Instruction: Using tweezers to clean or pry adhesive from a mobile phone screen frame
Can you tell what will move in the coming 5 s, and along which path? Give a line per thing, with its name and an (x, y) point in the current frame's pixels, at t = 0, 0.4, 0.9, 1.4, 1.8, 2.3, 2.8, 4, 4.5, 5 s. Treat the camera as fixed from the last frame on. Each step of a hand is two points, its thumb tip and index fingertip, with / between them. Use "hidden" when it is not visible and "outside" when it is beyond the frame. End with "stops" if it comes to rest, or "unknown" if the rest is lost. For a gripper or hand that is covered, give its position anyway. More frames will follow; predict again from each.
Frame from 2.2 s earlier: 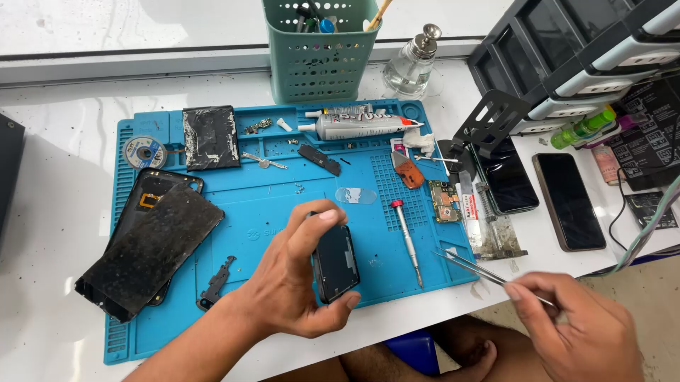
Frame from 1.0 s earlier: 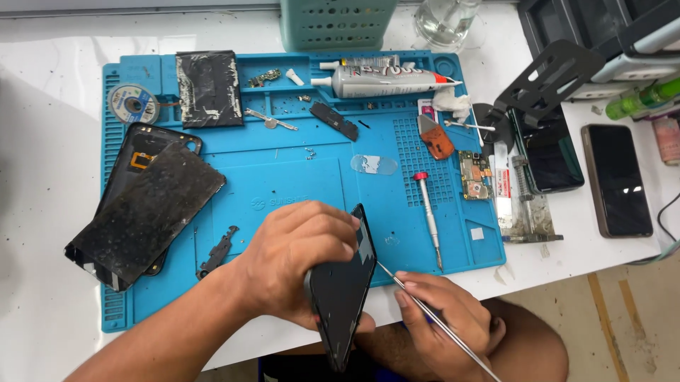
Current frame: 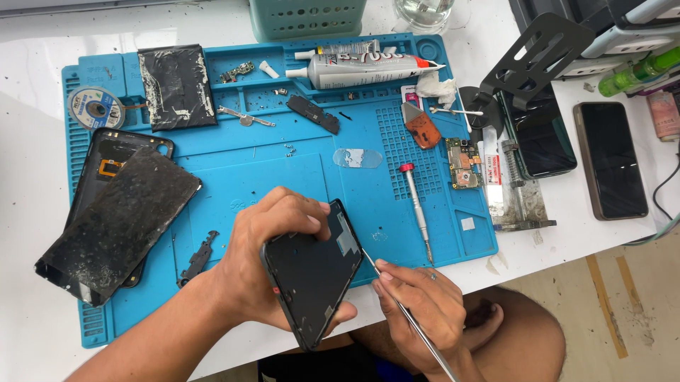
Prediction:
black phone screen frame: (313, 275) (305, 255) (303, 249) stops
metal tweezers: (412, 320) (415, 324) (404, 329) (398, 324) (408, 324) (408, 325) (403, 325) (402, 327) (410, 323) (404, 322)
left hand: (348, 319)/(316, 230) (337, 295)/(305, 200) (329, 291)/(303, 198) (331, 290)/(309, 200) (329, 287)/(308, 198) (329, 290)/(307, 197) (330, 290)/(309, 202) stops
right hand: (375, 284)/(382, 277) (380, 293)/(381, 274) (374, 297)/(383, 298) (371, 288)/(377, 287) (379, 296)/(388, 295) (377, 296)/(387, 293) (373, 294)/(382, 293) (372, 292)/(380, 291) (382, 289)/(391, 288) (375, 292)/(383, 288)

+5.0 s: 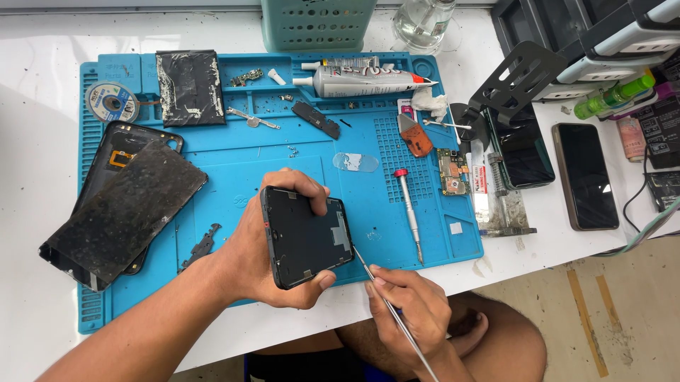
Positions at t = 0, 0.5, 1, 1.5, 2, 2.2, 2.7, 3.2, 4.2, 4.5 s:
right hand: (368, 287)/(376, 282) (362, 274)/(372, 273) (369, 285)/(379, 284) (369, 285)/(378, 283) (367, 284)/(374, 283) (363, 280)/(370, 280) (375, 281)/(383, 281) (367, 281)/(377, 281) (360, 278)/(369, 278) (365, 273)/(374, 273)

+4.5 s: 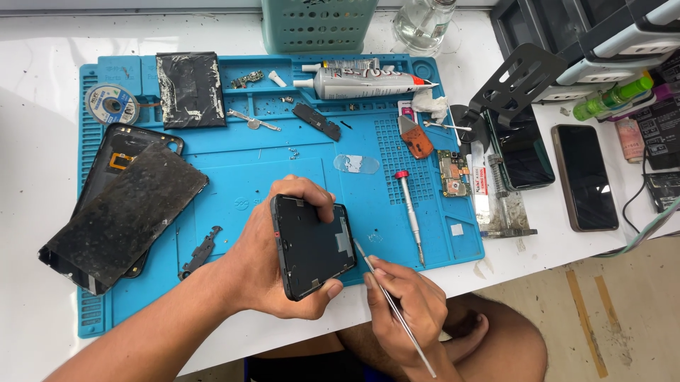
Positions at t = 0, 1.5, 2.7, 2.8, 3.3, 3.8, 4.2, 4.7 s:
metal tweezers: (395, 309) (410, 320) (387, 317) (384, 317) (383, 313) (402, 314) stops
right hand: (367, 276)/(377, 275) (381, 290)/(385, 286) (363, 282)/(366, 277) (360, 282)/(364, 278) (358, 273)/(362, 268) (370, 280)/(378, 281) stops

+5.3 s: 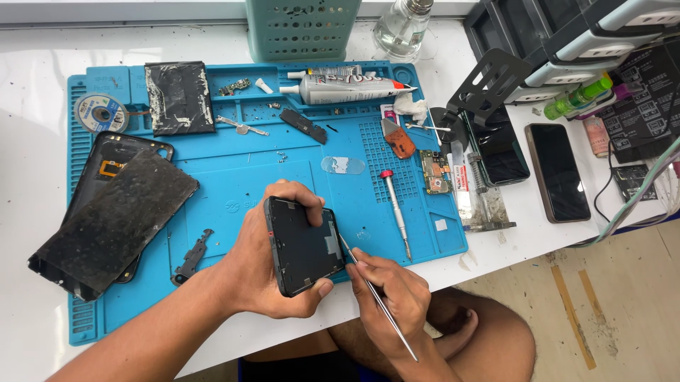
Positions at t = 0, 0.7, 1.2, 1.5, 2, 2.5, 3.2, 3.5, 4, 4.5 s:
metal tweezers: (378, 298) (390, 300) (384, 304) (374, 298) (375, 295) (369, 285) (386, 289) (382, 289) (383, 279) (389, 286)
right hand: (349, 269)/(358, 271) (361, 274)/(369, 270) (354, 275)/(363, 275) (347, 267)/(358, 270) (352, 279)/(356, 264) (352, 263)/(351, 250) (363, 271)/(363, 263) (359, 269)/(360, 260) (359, 263)/(360, 248) (364, 269)/(365, 258)

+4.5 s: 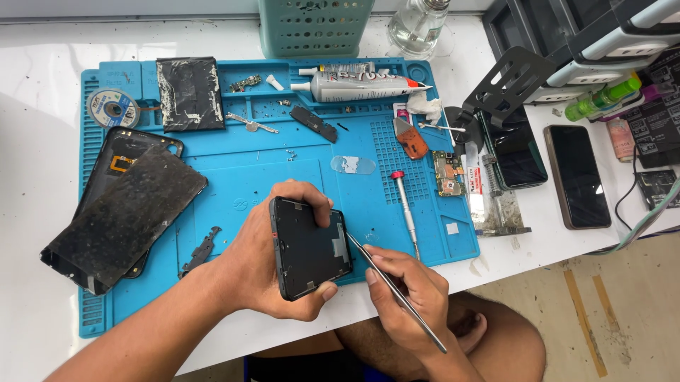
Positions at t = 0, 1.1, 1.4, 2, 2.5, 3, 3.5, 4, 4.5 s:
black phone screen frame: (310, 246) (311, 249) (312, 250) (310, 248) (314, 258) stops
metal tweezers: (395, 292) (388, 291) (386, 288) (376, 284) (407, 282) (399, 291) (380, 294) (373, 294) (387, 280)
right hand: (370, 273)/(372, 261) (363, 268)/(365, 262) (361, 264)/(363, 257) (355, 258)/(358, 252) (384, 258)/(381, 252) (374, 266)/(372, 258) (358, 270)/(360, 262) (354, 262)/(355, 258) (362, 256)/(365, 243)

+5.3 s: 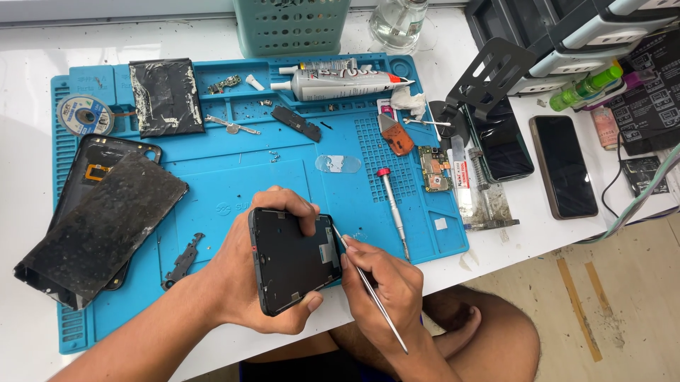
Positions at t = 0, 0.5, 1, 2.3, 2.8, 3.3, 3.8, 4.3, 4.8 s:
black phone screen frame: (294, 259) (293, 260) (294, 258) (296, 260) (297, 264) (277, 248) (268, 227) (265, 241) (267, 248)
metal tweezers: (370, 289) (373, 283) (382, 283) (384, 346) (397, 351) (411, 357) (427, 363) (386, 320) (386, 333)
left hand: (316, 297)/(305, 214) (313, 299)/(301, 216) (315, 298)/(302, 214) (313, 307)/(308, 221) (311, 316)/(311, 216) (274, 255)/(256, 139) (262, 201)/(262, 139) (262, 218)/(262, 151) (270, 258)/(265, 167)
right hand: (344, 258)/(346, 254) (344, 255)/(345, 250) (353, 258)/(355, 250) (389, 342)/(377, 334) unknown

